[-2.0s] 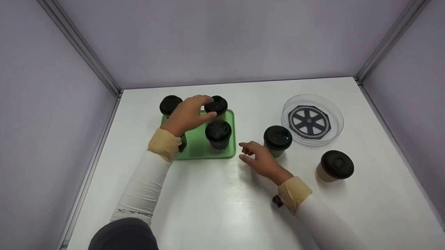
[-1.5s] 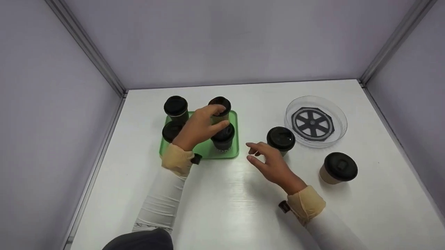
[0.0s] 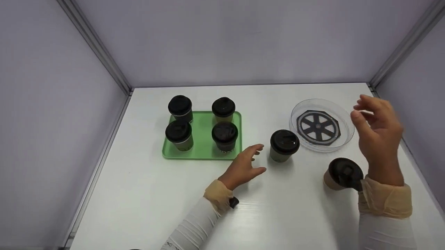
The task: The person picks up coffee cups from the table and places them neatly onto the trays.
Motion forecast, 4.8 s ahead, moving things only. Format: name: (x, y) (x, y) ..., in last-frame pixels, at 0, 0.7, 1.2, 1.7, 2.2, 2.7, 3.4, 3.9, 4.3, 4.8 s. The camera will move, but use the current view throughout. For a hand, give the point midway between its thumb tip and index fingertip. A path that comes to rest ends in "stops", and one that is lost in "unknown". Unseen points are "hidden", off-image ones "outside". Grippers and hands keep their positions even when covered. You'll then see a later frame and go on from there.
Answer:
left hand: (265, 155) (267, 152) (268, 150) (270, 148) (274, 146) (277, 145) (281, 145) (284, 145) stops
right hand: (356, 105) (403, 91) (390, 101) (374, 119) (358, 129) (351, 133) (347, 134) stops

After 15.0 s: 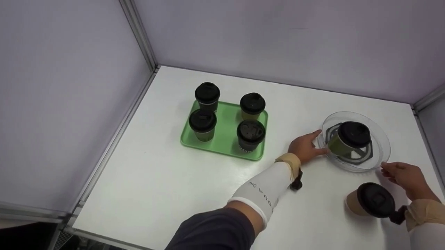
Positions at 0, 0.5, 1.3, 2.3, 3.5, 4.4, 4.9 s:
right hand: (378, 164) (374, 167) (390, 137) (388, 149) (379, 164) (389, 147) (387, 150)

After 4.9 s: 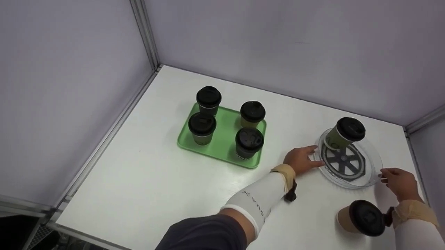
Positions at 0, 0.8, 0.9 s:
right hand: (379, 168) (376, 180) (375, 181)

